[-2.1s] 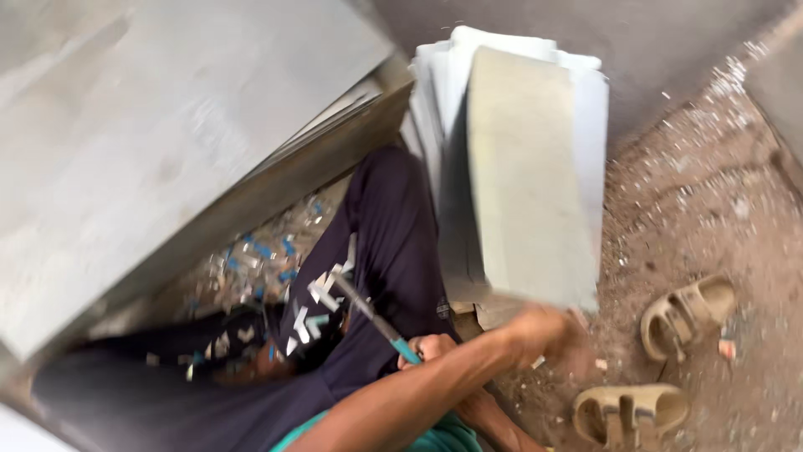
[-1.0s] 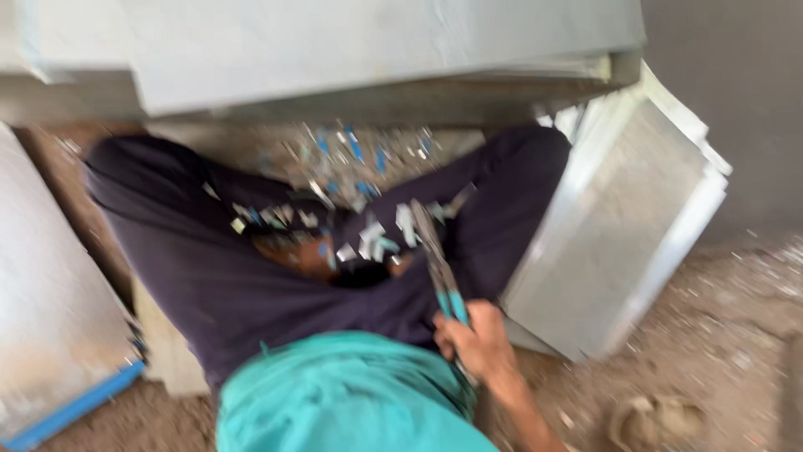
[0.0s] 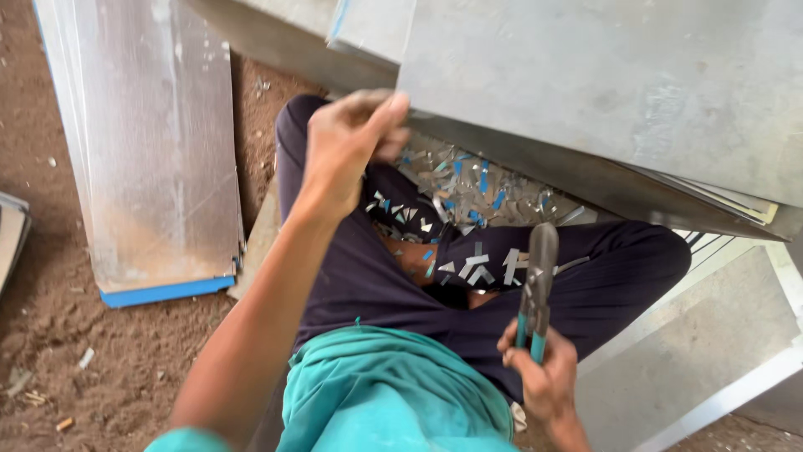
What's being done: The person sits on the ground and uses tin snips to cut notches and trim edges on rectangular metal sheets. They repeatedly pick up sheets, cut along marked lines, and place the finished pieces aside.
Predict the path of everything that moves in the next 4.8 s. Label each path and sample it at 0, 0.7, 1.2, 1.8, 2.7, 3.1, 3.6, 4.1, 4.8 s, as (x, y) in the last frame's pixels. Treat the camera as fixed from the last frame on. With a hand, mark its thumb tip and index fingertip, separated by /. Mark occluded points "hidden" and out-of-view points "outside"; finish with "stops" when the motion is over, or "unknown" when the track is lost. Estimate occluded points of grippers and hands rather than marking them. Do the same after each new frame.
tin snips with teal handles: (537, 301) (493, 271) (513, 282) (544, 328) (535, 295) (533, 294) (580, 318) (565, 299) (568, 288)
gray metal sheet: (602, 82) (612, 116) (591, 116) (621, 149) (630, 206) (620, 208) (440, 118) (426, 128) (438, 134)
left hand: (408, 85)/(407, 85) (377, 216)/(357, 209) (373, 197)/(356, 205) (571, 197)/(571, 214) (537, 206)/(540, 206) (557, 160)/(532, 182) (586, 203)/(578, 207) (596, 214)/(583, 211) (615, 208)/(605, 206)
right hand: (515, 351)/(505, 340) (526, 332)/(498, 299) (558, 315)/(559, 313) (536, 389)/(525, 378) (507, 360)/(499, 336) (508, 349)/(500, 351) (538, 375)/(527, 340) (530, 359)/(522, 332) (529, 347)/(516, 336)

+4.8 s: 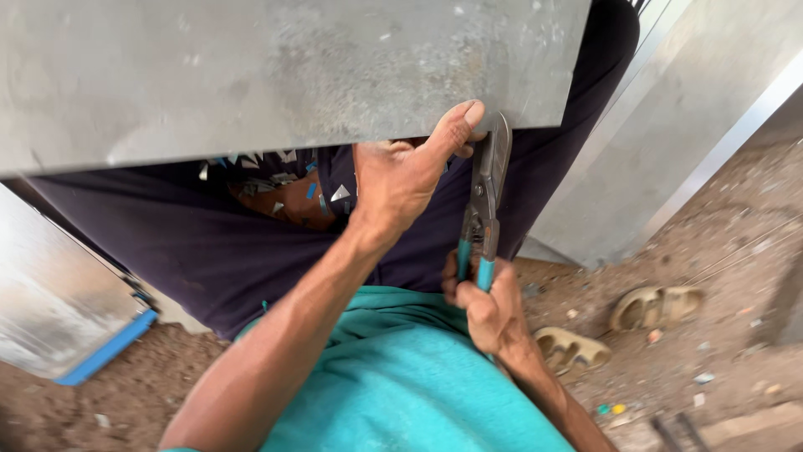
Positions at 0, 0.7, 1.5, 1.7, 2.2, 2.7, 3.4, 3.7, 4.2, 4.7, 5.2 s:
tin snips with teal handles: (483, 207) (380, 240) (375, 249) (380, 233) (473, 211) (468, 200) (462, 242) (444, 210) (453, 206) (454, 246) (437, 230)
gray metal sheet: (289, 73) (243, 84) (230, 107) (224, 103) (254, 70) (250, 71) (207, 48) (202, 69) (204, 72) (162, 67) (211, 93)
left hand: (473, 116)/(468, 109) (252, 240)/(261, 234) (261, 261)/(266, 258) (244, 260)/(238, 254) (258, 155)/(269, 140) (459, 135)/(451, 123) (412, 136)/(397, 126) (421, 147)/(402, 154) (419, 153)/(398, 162) (315, 179)/(298, 151) (298, 235)/(276, 208)
right hand: (467, 294)/(452, 284) (423, 320)/(385, 270) (414, 313)/(402, 302) (423, 296)/(418, 292) (472, 297)/(456, 290) (440, 291)/(422, 242) (450, 324)/(427, 275) (439, 305)/(416, 257) (444, 290)/(434, 280) (467, 318)/(442, 285) (482, 303)/(448, 260)

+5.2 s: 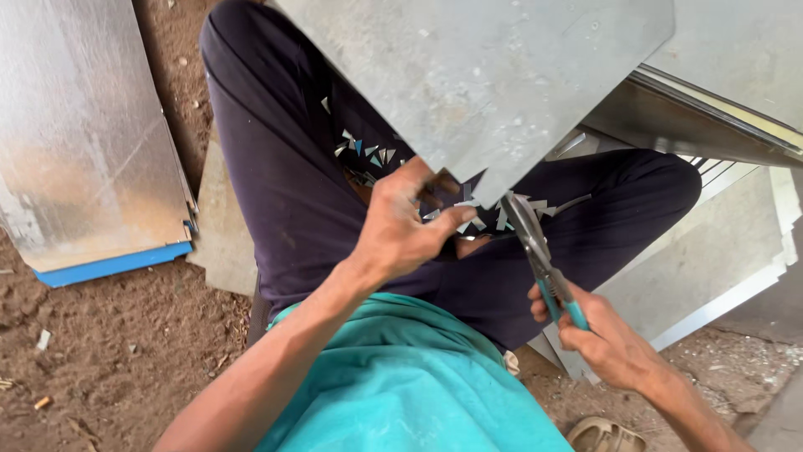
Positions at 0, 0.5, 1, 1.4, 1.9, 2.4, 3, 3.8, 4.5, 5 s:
tin snips with teal handles: (542, 264) (539, 260) (528, 260) (533, 262) (507, 245) (500, 227) (539, 240) (544, 246) (567, 272) (553, 253)
gray metal sheet: (483, 75) (478, 79) (471, 81) outside (600, 33) (572, 47) (473, 57) (461, 55) (501, 68) (512, 89)
left hand: (467, 209)/(461, 180) (477, 209)/(460, 194) (463, 214)/(448, 189) (524, 159)/(526, 126) (453, 155)/(441, 105) (442, 128)/(430, 125) (547, 148)/(545, 148) (554, 133)/(544, 137) (520, 147)/(514, 157) (588, 183)/(575, 193)
right hand: (565, 338)/(535, 293) (570, 333)/(536, 292) (564, 315)/(564, 315) (541, 325)/(537, 319) (510, 322)/(484, 291) (509, 300)/(498, 297) (506, 315)/(493, 264) (546, 293)/(546, 291) (519, 337)/(509, 305) (513, 310)/(503, 292)

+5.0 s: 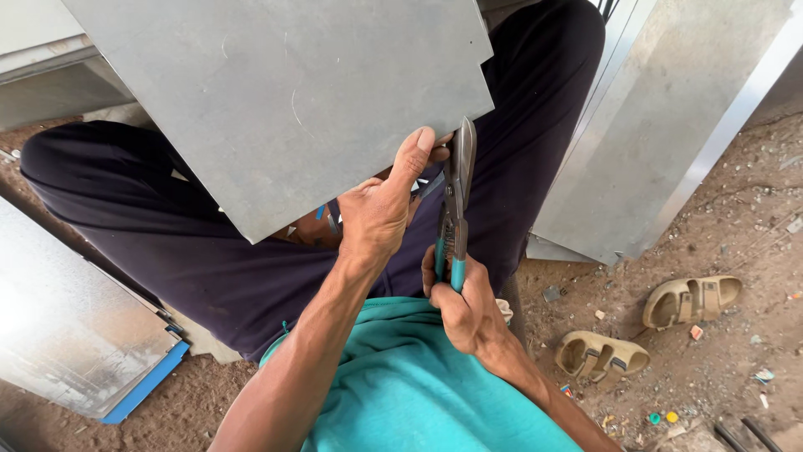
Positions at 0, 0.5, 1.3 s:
tin snips with teal handles: (455, 211) (453, 219) (343, 253)
gray metal sheet: (289, 94) (304, 95) (134, 175)
left hand: (426, 139)/(436, 145) (395, 146)/(402, 142) (202, 297)/(151, 247)
right hand: (441, 292)/(428, 276) (440, 304)/(425, 287) (388, 309)/(375, 282)

